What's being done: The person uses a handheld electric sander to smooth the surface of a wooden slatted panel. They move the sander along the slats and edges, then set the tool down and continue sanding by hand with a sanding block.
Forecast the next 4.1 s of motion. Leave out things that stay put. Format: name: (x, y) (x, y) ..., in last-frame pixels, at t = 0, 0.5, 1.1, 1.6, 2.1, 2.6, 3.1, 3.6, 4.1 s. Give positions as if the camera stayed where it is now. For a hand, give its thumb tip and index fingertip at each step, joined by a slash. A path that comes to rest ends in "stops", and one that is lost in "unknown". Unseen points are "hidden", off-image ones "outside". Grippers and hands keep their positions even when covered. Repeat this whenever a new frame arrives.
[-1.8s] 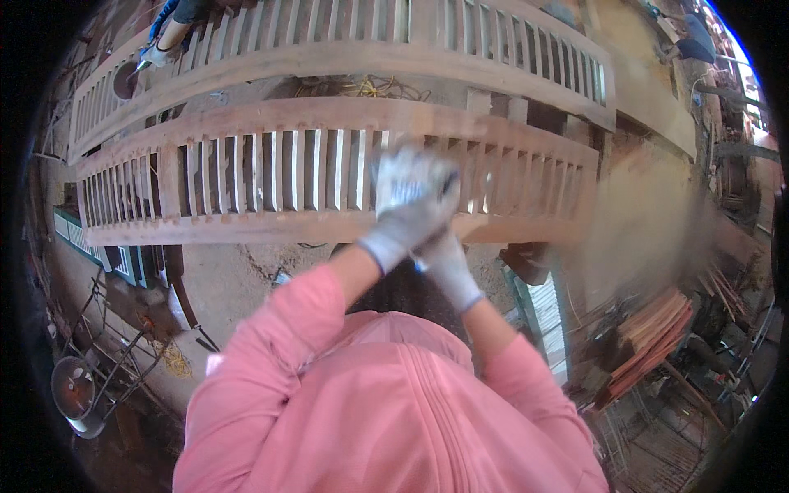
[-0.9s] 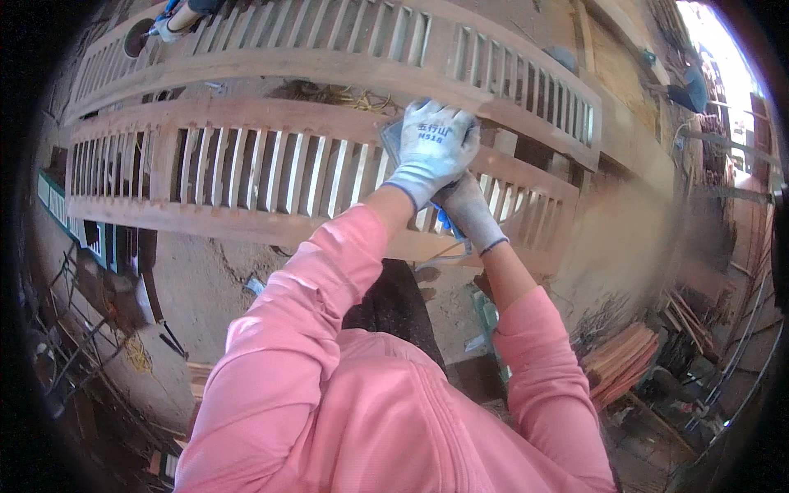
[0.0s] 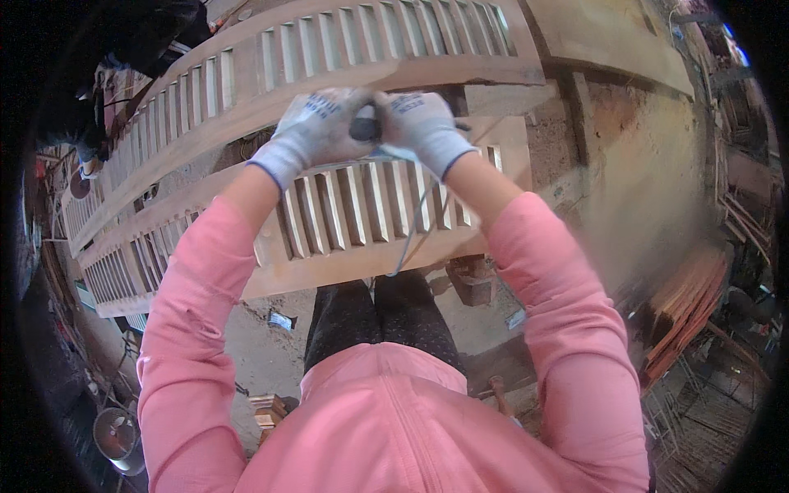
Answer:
blue and black electric sander: (365, 128) (463, 129) (283, 159) (195, 202) (362, 131) (531, 120) (524, 121) (510, 129) (452, 130)
left hand: (374, 144)/(372, 99) (467, 140)/(473, 101) (281, 172)/(276, 136) (207, 208)/(196, 169) (375, 140)/(372, 103) (541, 132)/(547, 103) (536, 138)/(536, 102) (522, 139)/(521, 104) (461, 140)/(460, 103)
right hand: (386, 119)/(382, 107) (478, 123)/(477, 108) (300, 149)/(306, 135) (209, 184)/(212, 177) (386, 120)/(386, 121) (544, 124)/(542, 109) (535, 123)/(532, 109) (522, 127)/(522, 114) (463, 127)/(469, 112)

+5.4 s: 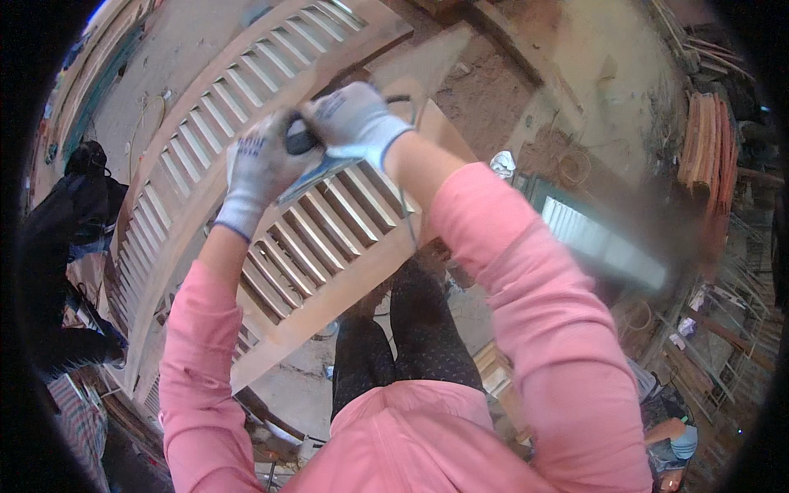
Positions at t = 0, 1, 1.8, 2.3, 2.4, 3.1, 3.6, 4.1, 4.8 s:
blue and black electric sander: (303, 144) (278, 191) (167, 345) (184, 305) (195, 288) (180, 313) (149, 362) (153, 349) (208, 267)
left hand: (319, 146)/(301, 117) (279, 205)/(258, 172) (149, 340)/(145, 332) (162, 295)/(160, 290) (169, 277)/(170, 269) (150, 312)/(155, 296) (133, 362)/(132, 352) (133, 340)/(133, 332) (174, 253)/(179, 246)
right hand: (320, 125)/(320, 121) (287, 171)/(285, 159) (162, 331)/(161, 324) (183, 288)/(181, 280) (195, 272)/(193, 263) (181, 293)/(176, 278) (148, 351)/(148, 344) (151, 339)/(148, 332) (211, 244)/(210, 228)

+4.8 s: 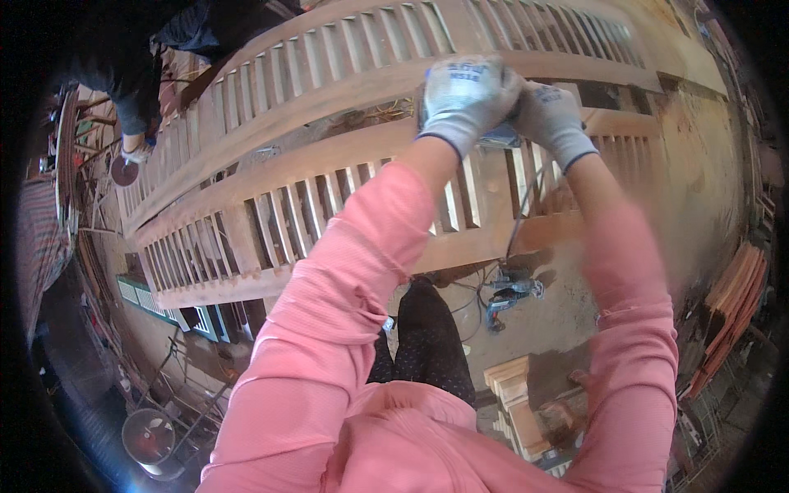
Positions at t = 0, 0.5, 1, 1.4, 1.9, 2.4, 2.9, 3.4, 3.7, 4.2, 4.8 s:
blue and black electric sander: (496, 117) (363, 128) (219, 187) (195, 204) (319, 156) (474, 129) (346, 144) (204, 195) (173, 218) (227, 182) (410, 126)
left hand: (512, 73)/(493, 73) (335, 88)/(331, 89) (188, 167)/(195, 162) (173, 184)/(176, 181) (303, 116)/(298, 113) (486, 81)/(469, 76) (322, 101)/(321, 103) (177, 171)/(184, 167) (151, 199)/(154, 194) (202, 154)/(204, 149) (406, 76)/(395, 74)
right hand: (513, 103)/(513, 91) (376, 106)/(377, 91) (222, 163)/(235, 159) (202, 189)/(203, 181) (334, 144)/(336, 126) (492, 113)/(493, 100) (367, 118)/(368, 109) (206, 174)/(211, 166) (176, 196)/(184, 193) (239, 165)/(239, 156) (434, 106)/(430, 95)

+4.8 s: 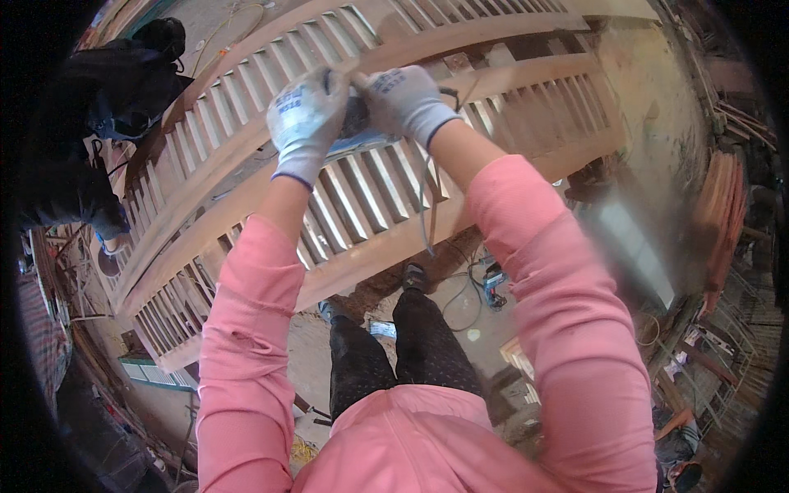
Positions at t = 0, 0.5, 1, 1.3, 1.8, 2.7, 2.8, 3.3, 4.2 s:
blue and black electric sander: (354, 121) (438, 107) (472, 217) (461, 210) (414, 133) (403, 158) (392, 146) (454, 237) (399, 200)
left hand: (338, 74)/(328, 77) (452, 62)/(437, 61) (514, 193)/(504, 176) (502, 189)/(493, 176) (435, 85)/(426, 74) (433, 102)/(418, 101) (412, 78)/(400, 78) (508, 228)/(495, 220) (433, 153)/(417, 148)
right hand: (371, 97)/(366, 88) (458, 101)/(458, 88) (486, 232)/(500, 206) (472, 229)/(488, 203) (431, 145)/(438, 125) (404, 176)/(418, 159) (387, 154)/(404, 139) (462, 265)/(473, 247) (391, 221)/(405, 202)

